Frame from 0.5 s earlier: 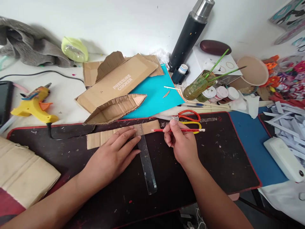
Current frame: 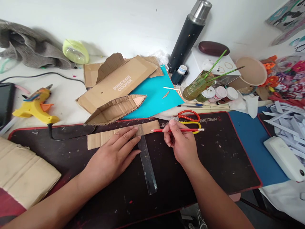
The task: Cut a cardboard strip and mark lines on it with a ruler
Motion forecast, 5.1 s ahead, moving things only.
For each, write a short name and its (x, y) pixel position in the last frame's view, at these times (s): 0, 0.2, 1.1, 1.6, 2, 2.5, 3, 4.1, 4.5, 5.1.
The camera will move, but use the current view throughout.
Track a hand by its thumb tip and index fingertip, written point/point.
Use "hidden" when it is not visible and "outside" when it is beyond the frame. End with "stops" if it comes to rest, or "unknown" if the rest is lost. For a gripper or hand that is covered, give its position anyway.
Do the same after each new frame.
red pencil: (177, 130) (178, 131) (177, 131) (177, 131) (176, 131) (176, 131) (174, 131) (173, 122) (170, 125) (169, 126)
right hand: (170, 118)/(164, 132) (170, 119)/(164, 132) (170, 119)/(163, 133) (169, 119)/(163, 134) (169, 119)/(163, 134) (169, 120)/(162, 133) (166, 120)/(160, 133) (164, 111)/(159, 125) (162, 114)/(157, 129) (158, 117)/(154, 132)

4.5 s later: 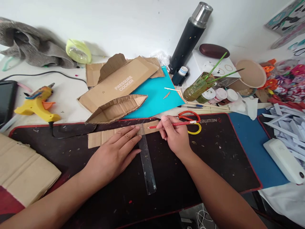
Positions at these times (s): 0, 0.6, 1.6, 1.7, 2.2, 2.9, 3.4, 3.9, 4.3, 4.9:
right hand: (163, 114)/(158, 129) (159, 116)/(155, 131) (157, 118)/(153, 131) (157, 118)/(153, 132) (153, 122)/(151, 131) (154, 120)/(151, 131) stops

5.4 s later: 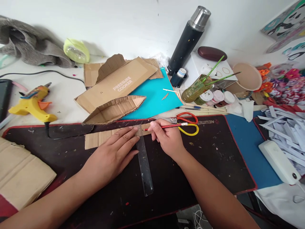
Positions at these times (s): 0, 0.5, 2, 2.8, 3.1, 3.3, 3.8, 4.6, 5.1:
red pencil: (165, 127) (165, 127) (166, 126) (175, 123) (174, 122) (173, 121) (177, 106) (174, 107) (177, 110)
left hand: (138, 150)/(141, 138) (138, 150)/(141, 137) (138, 151)/(142, 137) (137, 151)/(141, 137) (136, 150)/(141, 136) (136, 149)/(142, 137) (136, 149)/(138, 136) (137, 146)/(138, 139) (126, 142)/(137, 138)
right hand: (151, 121)/(149, 132) (151, 121)/(149, 132) (152, 121)/(150, 132) (167, 112)/(159, 123) (167, 111)/(159, 122) (166, 109)/(158, 120) (167, 96)/(159, 107) (167, 97)/(157, 109) (170, 99)/(159, 110)

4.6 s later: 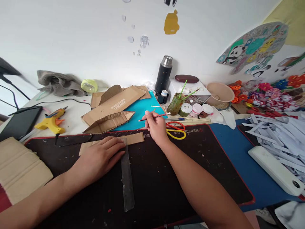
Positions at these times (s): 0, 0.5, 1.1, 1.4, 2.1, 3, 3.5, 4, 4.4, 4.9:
red pencil: (155, 116) (155, 118) (146, 130) (147, 142) (149, 141) (150, 139) (152, 141) (144, 147) (136, 143) (131, 135)
clear plastic ruler: (126, 174) (126, 174) (135, 174) (134, 177) (115, 159) (109, 150) (114, 149) (111, 152) (106, 153) (112, 161)
narrow cardboard strip: (112, 143) (112, 143) (119, 146) (119, 147) (118, 146) (118, 146) (118, 146) (116, 147) (113, 146) (109, 145)
left hand: (125, 151)/(127, 146) (116, 148)/(126, 145) (124, 150)/(134, 145) (126, 158)/(135, 147) (98, 169)/(104, 160) (79, 166)/(97, 157) (94, 164)/(106, 156) (93, 164)/(106, 156) (92, 165)/(105, 156) (91, 164)/(104, 154)
right hand: (146, 109)/(143, 120) (147, 109)/(144, 120) (133, 124)/(131, 128) (135, 137)/(133, 137) (137, 136)/(136, 135) (137, 134)/(137, 134) (139, 133)/(138, 133) (132, 139)/(129, 141) (122, 135)/(121, 145) (115, 130)/(119, 139)

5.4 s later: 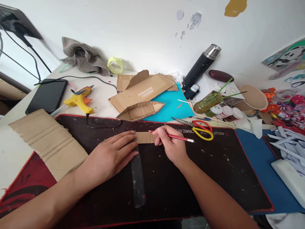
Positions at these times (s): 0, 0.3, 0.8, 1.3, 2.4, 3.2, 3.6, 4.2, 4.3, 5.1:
red pencil: (171, 136) (172, 128) (162, 127) (163, 127) stops
clear plastic ruler: (137, 170) (133, 164) (136, 170) (134, 167) (137, 167) stops
left hand: (136, 151)/(140, 143) (137, 148)/(141, 139) (137, 151)/(141, 143) (132, 146)/(140, 142) (130, 149)/(141, 143) stops
right hand: (158, 127)/(153, 135) (160, 118)/(155, 128) (151, 118)/(146, 129) (150, 118)/(145, 128) (149, 119)/(146, 130) stops

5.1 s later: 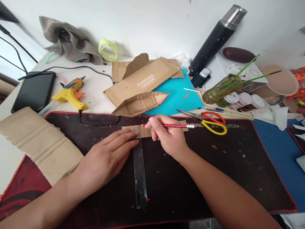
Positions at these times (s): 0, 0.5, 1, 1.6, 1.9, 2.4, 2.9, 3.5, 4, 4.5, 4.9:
right hand: (150, 116)/(146, 129) (148, 119)/(147, 134) stops

